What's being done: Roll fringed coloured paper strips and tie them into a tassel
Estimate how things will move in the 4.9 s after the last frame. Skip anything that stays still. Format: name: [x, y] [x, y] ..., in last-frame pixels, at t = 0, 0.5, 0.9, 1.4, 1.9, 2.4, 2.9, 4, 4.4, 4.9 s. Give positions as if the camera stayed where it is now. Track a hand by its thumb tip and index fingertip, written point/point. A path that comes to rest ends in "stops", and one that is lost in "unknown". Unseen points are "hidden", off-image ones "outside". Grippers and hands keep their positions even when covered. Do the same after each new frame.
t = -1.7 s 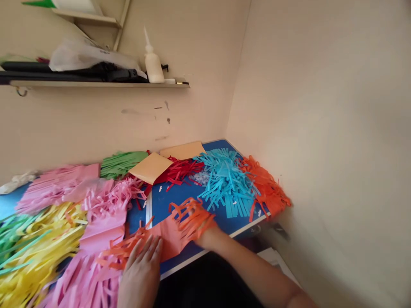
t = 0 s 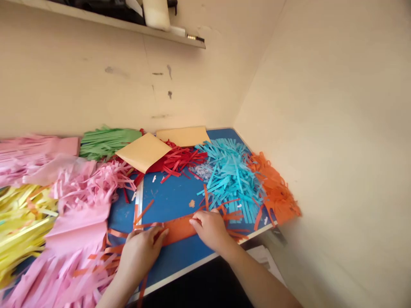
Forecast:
orange fringed paper strip: [179, 229] [179, 230] [183, 227] [183, 227] [179, 223] [184, 221] [179, 221] [181, 223] [176, 225] [176, 222]
left hand: [164, 230]/[163, 232] [164, 227]/[161, 231] [164, 225]/[164, 223] [166, 238]/[169, 231] [167, 225]/[163, 232] [166, 220]/[162, 223] [175, 226]/[173, 223] [165, 226]/[159, 233] [162, 230]/[175, 227] [172, 224]/[176, 225]
right hand: [192, 221]/[194, 225] [191, 219]/[195, 221] [200, 210]/[203, 208] [203, 229]/[194, 223] [192, 214]/[199, 218] [203, 204]/[205, 204] [188, 216]/[191, 219] [199, 216]/[203, 217] [189, 223]/[186, 224] [178, 221]/[182, 222]

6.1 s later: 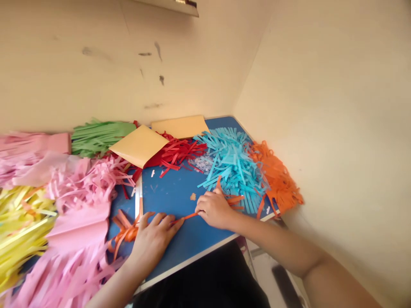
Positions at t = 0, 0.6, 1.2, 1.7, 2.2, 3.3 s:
orange fringed paper strip: [189, 216] [184, 222] [188, 285] [173, 268] hidden [167, 302]
left hand: [168, 224]/[181, 218] [179, 229]/[185, 228] [178, 278]/[184, 273] [170, 277]/[172, 270] unknown
right hand: [199, 211]/[198, 214] [190, 225]/[193, 226] [186, 277]/[189, 266] [173, 241]/[179, 242] [198, 168]/[197, 169] [179, 270]/[182, 263]

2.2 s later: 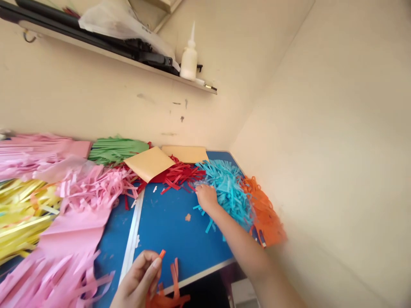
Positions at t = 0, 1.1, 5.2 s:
orange fringed paper strip: hidden outside [165, 218]
right hand: [197, 192]/[196, 194] [175, 280]/[177, 276] unknown

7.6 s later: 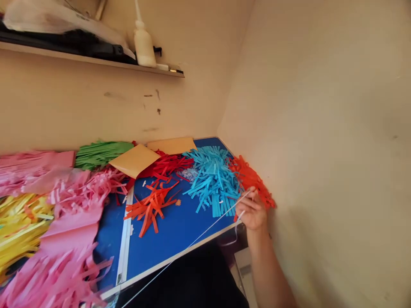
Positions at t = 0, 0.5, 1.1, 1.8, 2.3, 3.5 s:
orange fringed paper strip: [154, 204] [154, 204] [154, 206] [167, 262] [170, 256] [166, 267]
thin white ribbon: [193, 244] [228, 223] [198, 212] [170, 223] [175, 218] [179, 231]
right hand: [253, 193]/[253, 191] [277, 168]/[280, 166] [202, 211]/[203, 218] [174, 227]/[172, 231] [173, 226]/[174, 230] [182, 231]/[178, 224]

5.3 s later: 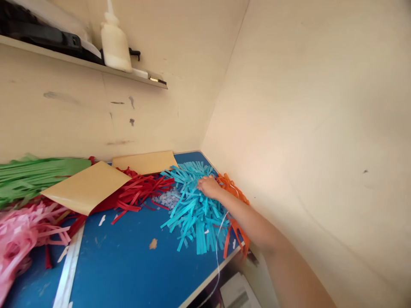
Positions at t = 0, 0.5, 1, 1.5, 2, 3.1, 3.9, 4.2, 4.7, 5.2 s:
light blue fringed paper strip: [195, 184] [204, 181] [175, 175] [118, 260] outside [133, 280] [136, 279] [144, 273] [136, 275] [133, 276]
right hand: [199, 189]/[199, 192] [208, 174]/[210, 173] [170, 170]/[169, 173] outside outside [153, 264]/[157, 268] [154, 262]/[164, 264] [164, 247]/[167, 239] [165, 265]/[152, 263] [148, 260]/[156, 258]

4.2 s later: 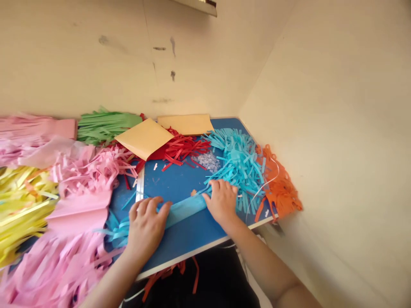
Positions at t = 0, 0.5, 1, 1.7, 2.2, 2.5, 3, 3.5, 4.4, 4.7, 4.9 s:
light blue fringed paper strip: [186, 209] [180, 208] [178, 208] [178, 206] [180, 208] [180, 207] [181, 206] [179, 207] [178, 209] [177, 206] [182, 206]
left hand: [165, 210]/[169, 207] [164, 222]/[170, 216] [166, 210]/[162, 217] [168, 213]/[174, 212] [166, 215]/[168, 215] [163, 213]/[161, 215] [160, 213]/[169, 211] [173, 210]/[173, 209] [160, 216]/[163, 217] [164, 210]/[159, 215] [163, 213]/[175, 208]
right hand: [201, 196]/[203, 190] [201, 208]/[192, 204] [188, 201]/[194, 201] [184, 206]/[187, 206] [189, 205]/[189, 208] [193, 202]/[196, 202] [189, 203]/[190, 202] [185, 203]/[188, 204] [190, 202]/[192, 202] [190, 200]/[192, 200] [188, 203]/[190, 204]

